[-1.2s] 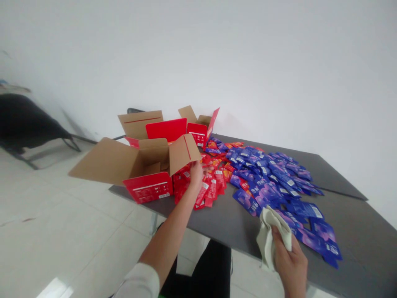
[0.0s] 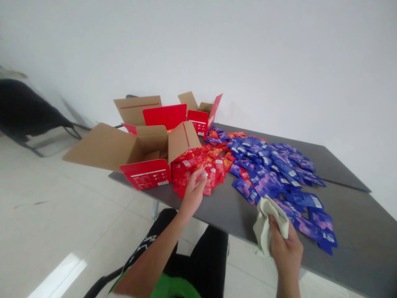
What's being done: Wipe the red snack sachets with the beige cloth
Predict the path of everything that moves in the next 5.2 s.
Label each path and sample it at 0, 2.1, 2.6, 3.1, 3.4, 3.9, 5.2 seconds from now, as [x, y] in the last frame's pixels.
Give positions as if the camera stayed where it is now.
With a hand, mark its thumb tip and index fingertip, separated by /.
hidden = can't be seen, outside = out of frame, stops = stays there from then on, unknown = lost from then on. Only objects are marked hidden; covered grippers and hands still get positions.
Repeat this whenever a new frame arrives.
beige cloth: [268, 223] hidden hidden [262, 230] [268, 236] [270, 228] [234, 199]
red snack sachet: hidden hidden hidden [237, 129] [253, 191] [228, 210] [226, 208]
left hand: [206, 178]/[204, 171] [223, 137]/[220, 134] [219, 136]/[215, 133] [237, 129]/[234, 129] [245, 182]/[245, 180] [225, 210]/[230, 210] [221, 232]/[231, 227]

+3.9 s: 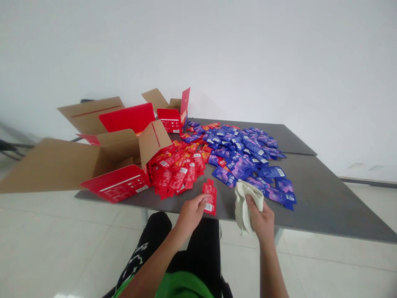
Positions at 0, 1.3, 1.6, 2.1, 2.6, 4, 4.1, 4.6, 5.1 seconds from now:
beige cloth: [246, 204] [214, 187] [209, 199] [207, 198] [208, 199] [206, 203] [207, 200] [207, 202] [205, 205]
red snack sachet: [210, 198] [208, 197] [206, 192] [206, 191] [207, 191] stops
left hand: [206, 199]/[211, 197] [207, 219]/[215, 212] [206, 221]/[214, 214] [206, 222]/[213, 213] [206, 222]/[213, 214] [208, 221]/[212, 217] [207, 221]/[213, 216] [207, 221]/[213, 213] [208, 221]/[211, 219]
right hand: [247, 198]/[248, 194] [216, 185]/[209, 177] [208, 196]/[201, 190] [209, 198]/[202, 191] [210, 199]/[202, 191] [210, 202]/[201, 193] [208, 201]/[201, 193] [209, 203]/[202, 195] [208, 205]/[200, 197]

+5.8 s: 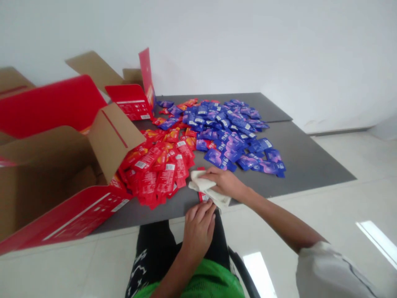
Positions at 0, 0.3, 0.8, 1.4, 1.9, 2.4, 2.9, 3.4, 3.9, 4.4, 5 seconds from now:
beige cloth: [207, 186] [207, 183] [205, 176] [206, 179] [204, 172] [204, 177] [241, 189] [242, 192] [243, 192] [236, 183] [207, 177]
left hand: [212, 215]/[216, 204] [212, 216]/[217, 204] [212, 215]/[217, 203] [212, 216]/[217, 203] [212, 216]/[217, 202] [212, 215]/[217, 203] [212, 186]/[208, 174] [210, 180]/[202, 159] [206, 196]/[214, 197] [220, 221]/[222, 209] [211, 217]/[217, 215]
right hand: [208, 185]/[198, 178] [208, 180]/[198, 174] [207, 173]/[198, 167] [208, 176]/[198, 169] [206, 169]/[198, 164] [205, 174]/[197, 168] [244, 183]/[240, 182] [245, 186]/[240, 183] [245, 186]/[241, 184] [239, 180]/[233, 175] [213, 174]/[200, 167]

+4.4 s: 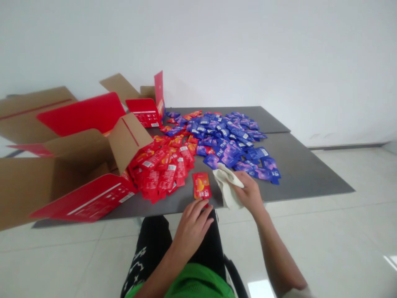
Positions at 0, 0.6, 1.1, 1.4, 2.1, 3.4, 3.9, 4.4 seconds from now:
beige cloth: [228, 184] [204, 178] [203, 175] [202, 197] [201, 181] [202, 181] [207, 197] [221, 183]
left hand: [211, 218]/[214, 207] [204, 216]/[210, 214] [205, 216]/[210, 216] [206, 216]/[211, 216] [208, 216]/[211, 216] [210, 215]/[210, 216] [210, 214]/[211, 214] [215, 202]/[209, 189]
right hand: [230, 181]/[226, 176] [209, 176]/[198, 169] [206, 172]/[198, 166] [207, 195]/[196, 190] [203, 176]/[194, 171] [204, 176]/[195, 172] [211, 194]/[199, 189] [223, 177]/[221, 173]

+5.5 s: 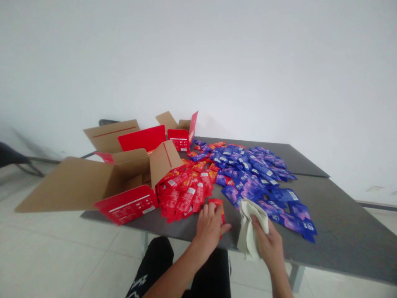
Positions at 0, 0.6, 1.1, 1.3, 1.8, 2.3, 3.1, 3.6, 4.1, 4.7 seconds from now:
beige cloth: [251, 227] [251, 228] [252, 230] [252, 230] [252, 230] [251, 229] [248, 243] [246, 242] [247, 240] [250, 243]
red snack sachet: [216, 208] [218, 205] [192, 166] [184, 163] [177, 169] [175, 173] hidden hidden hidden hidden
left hand: [228, 225]/[221, 206] [213, 209]/[214, 212] [194, 173]/[201, 165] [187, 171]/[194, 164] [184, 175]/[187, 168] [181, 182]/[185, 171] [227, 192]/[224, 197] [213, 162]/[209, 158] [213, 170]/[210, 166] [218, 167]/[214, 166]
right hand: [252, 218]/[251, 210] [254, 220]/[251, 212] [255, 220]/[251, 213] [254, 220]/[251, 213] [253, 220]/[251, 212] [253, 220]/[252, 214] [247, 235]/[244, 236] [246, 236]/[248, 245] [248, 236]/[243, 236] [247, 234]/[242, 234]

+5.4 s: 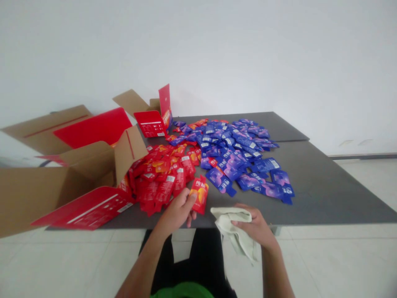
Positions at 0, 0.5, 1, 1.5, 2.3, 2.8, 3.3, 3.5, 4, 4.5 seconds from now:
beige cloth: [234, 228] [235, 226] [229, 203] [208, 192] [199, 211] [199, 208] [201, 208] [207, 192] [206, 194] [205, 195]
red snack sachet: [199, 195] [200, 204] [199, 205] [197, 207] [198, 203] [198, 204] [198, 206] [198, 208] stops
left hand: [198, 194]/[193, 202] [194, 210]/[189, 202] [197, 233]/[204, 224] [194, 234]/[203, 224] stops
right hand: [231, 220]/[233, 224] [231, 218]/[230, 218] [227, 197]/[227, 196] [211, 192]/[203, 184] [203, 209]/[194, 201] [204, 208]/[194, 200] [206, 208]/[196, 199] [210, 193]/[201, 184] stops

